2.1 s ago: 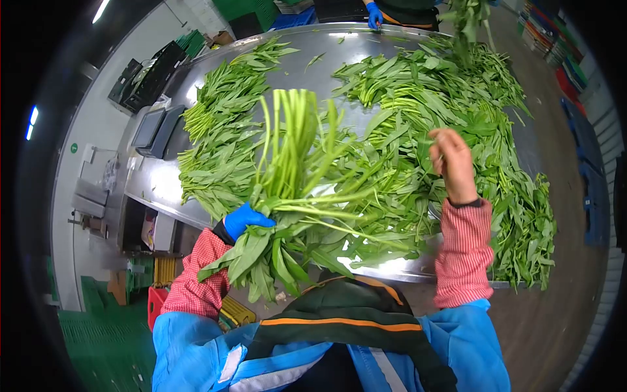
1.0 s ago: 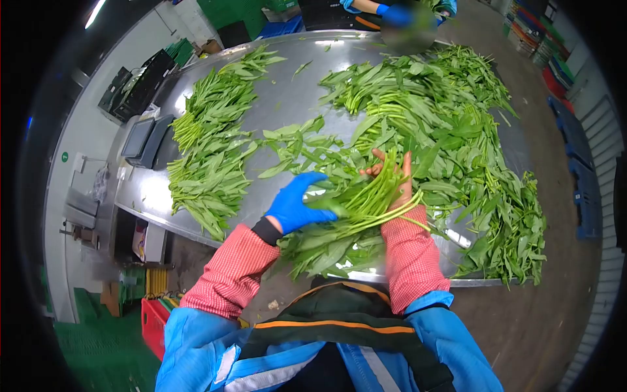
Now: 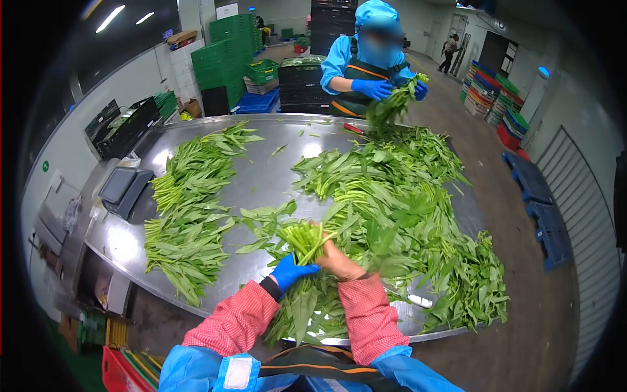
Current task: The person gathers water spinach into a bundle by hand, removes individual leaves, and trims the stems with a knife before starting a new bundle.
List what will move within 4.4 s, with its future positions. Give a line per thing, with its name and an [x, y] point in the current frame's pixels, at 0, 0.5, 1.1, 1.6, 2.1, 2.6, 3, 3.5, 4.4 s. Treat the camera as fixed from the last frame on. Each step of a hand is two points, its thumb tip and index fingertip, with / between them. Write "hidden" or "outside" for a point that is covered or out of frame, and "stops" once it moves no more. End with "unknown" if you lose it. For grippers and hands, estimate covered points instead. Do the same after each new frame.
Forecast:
bundle of water spinach: [306, 269] [324, 247] [284, 265] [290, 271] [286, 273] [285, 272] [280, 266] [281, 269] [276, 270]
left hand: [316, 268]/[315, 253] [309, 299]/[296, 261] [265, 295]/[280, 299] [300, 326]/[308, 311] [291, 324]/[299, 321] [299, 324]/[305, 319] [289, 327]/[292, 321] [288, 325]/[292, 321] [284, 320]/[295, 315]
right hand: [308, 258]/[311, 223] [332, 216]/[340, 194] [274, 317]/[260, 308] [297, 316]/[297, 315] [297, 312]/[294, 315] [294, 301]/[301, 307] [291, 297]/[302, 299] [285, 316]/[290, 313] [301, 311]/[305, 311]

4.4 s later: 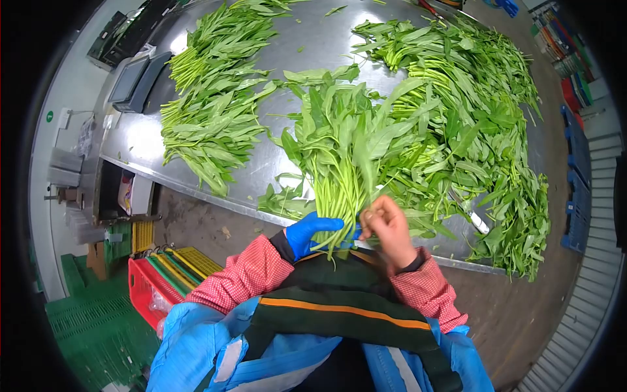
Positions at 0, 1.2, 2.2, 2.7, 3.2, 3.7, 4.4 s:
left hand: [342, 226]/[354, 216] [348, 230]/[361, 224] [357, 234]/[361, 228] [343, 219]/[357, 220] [331, 203]/[354, 213] [335, 214]/[351, 215] [342, 228]/[351, 219]
right hand: [367, 215]/[371, 215] [360, 197]/[366, 195] [405, 233]/[402, 236] [356, 213]/[364, 217] [350, 214]/[357, 218] [352, 204]/[360, 206] [316, 264]/[321, 264]

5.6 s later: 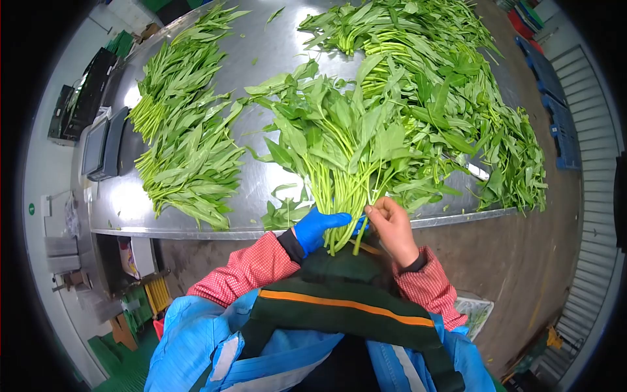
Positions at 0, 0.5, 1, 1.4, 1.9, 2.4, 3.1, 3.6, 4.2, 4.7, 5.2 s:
bundle of water spinach: [338, 152] [334, 146] [331, 151] [332, 148] [324, 148] [318, 134] [203, 79] [287, 130] [159, 161] [171, 172] [175, 158]
left hand: [349, 217]/[358, 202] [347, 222]/[353, 212] [350, 230]/[357, 223] [365, 224]/[369, 214] [354, 210]/[357, 202] [240, 144]/[258, 120] [210, 147]/[209, 138] [204, 212]/[224, 196] [116, 216]/[131, 202] [160, 228]/[172, 218] [170, 208]/[182, 196]
right hand: [366, 209]/[374, 216] [347, 203]/[353, 209] [352, 203]/[359, 210] [370, 196]/[372, 196] [357, 204]/[364, 204] [361, 202]/[355, 194] [317, 227]/[317, 219] [203, 216]/[152, 165] [109, 169]/[92, 157] [124, 181]/[117, 160] [189, 169]/[189, 156]

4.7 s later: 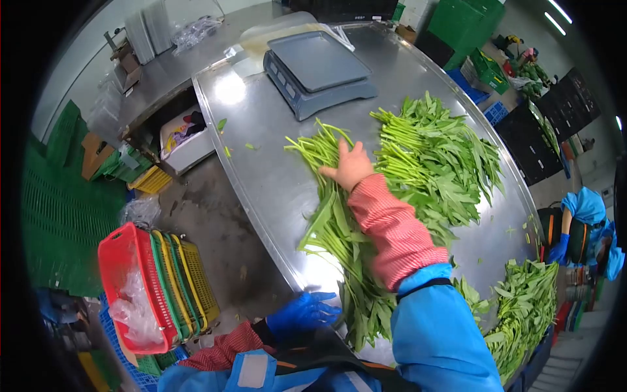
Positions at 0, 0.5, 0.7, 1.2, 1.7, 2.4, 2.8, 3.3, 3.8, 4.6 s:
bundle of water spinach: [348, 220] [368, 221] [368, 221] [368, 221] [368, 221] [368, 221] [368, 221] hidden hidden hidden
bundle of water spinach: [524, 286] [524, 286] [524, 286] [524, 286] [516, 296] [508, 292] [552, 327] [488, 362] [431, 337] [410, 359]
left hand: [315, 293]/[332, 296] [381, 337]/[393, 334] [415, 356]/[417, 359] outside [453, 387]/[448, 384] [450, 374]/[447, 373] [461, 381]/[458, 375] [522, 388]/[535, 376] [467, 370]/[473, 357] [448, 376]/[450, 362]
right hand: [324, 172]/[346, 140] [416, 320]/[426, 311] [417, 365]/[424, 359] outside [517, 327]/[525, 320] [511, 306]/[514, 298] [564, 340]/[573, 336] outside/[538, 382] outside outside

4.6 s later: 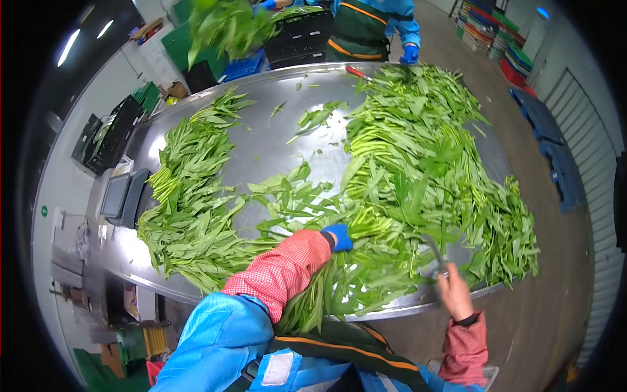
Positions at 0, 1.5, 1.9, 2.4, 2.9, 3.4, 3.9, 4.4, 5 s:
bundle of water spinach: [323, 269] [313, 267] [313, 227] [321, 233] [302, 244] [273, 248] [269, 245] [266, 249] [271, 251]
curved knife with a shiny handle: [439, 261] [424, 259] [411, 277] stops
handful of loose leaves: hidden hidden hidden hidden hidden [364, 245] [365, 232] [376, 233] [376, 222]
left hand: [352, 249]/[345, 235] [348, 229]/[351, 216] [315, 182]/[321, 171] [322, 279]/[283, 231] [282, 275]/[269, 233] [255, 267]/[256, 233] [257, 279]/[256, 245] [250, 283]/[248, 247] [251, 274]/[247, 242]
right hand: [441, 277]/[445, 271] [412, 275]/[427, 256] [309, 253]/[315, 211] [312, 235]/[308, 225] [346, 217]/[331, 212] [372, 215]/[367, 221] [370, 209]/[367, 205] [366, 215]/[363, 211] [365, 228]/[362, 215]

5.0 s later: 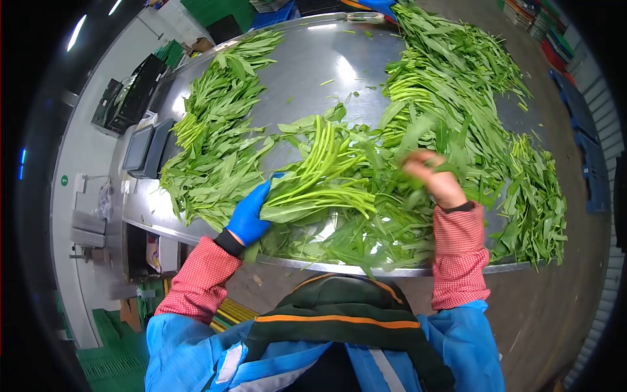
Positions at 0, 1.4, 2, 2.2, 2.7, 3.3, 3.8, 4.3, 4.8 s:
bundle of water spinach: [299, 194] [305, 201] [277, 198] [283, 203] [280, 207] [293, 213] [308, 210] [319, 212] [305, 208]
left hand: [276, 215]/[273, 180] [286, 237]/[290, 196] [268, 241]/[282, 222] [269, 246]/[284, 227] [269, 250]/[285, 229] [286, 254]/[298, 227] [300, 248]/[306, 214] [306, 252]/[313, 214] [296, 242]/[298, 206]
right hand: [405, 171]/[402, 157] [369, 166]/[372, 145] [378, 154]/[378, 143] [343, 180]/[350, 168] [402, 150]/[410, 149] [429, 128]/[412, 128] [397, 157]/[399, 171] [374, 165]/[376, 161] [450, 127]/[446, 133]

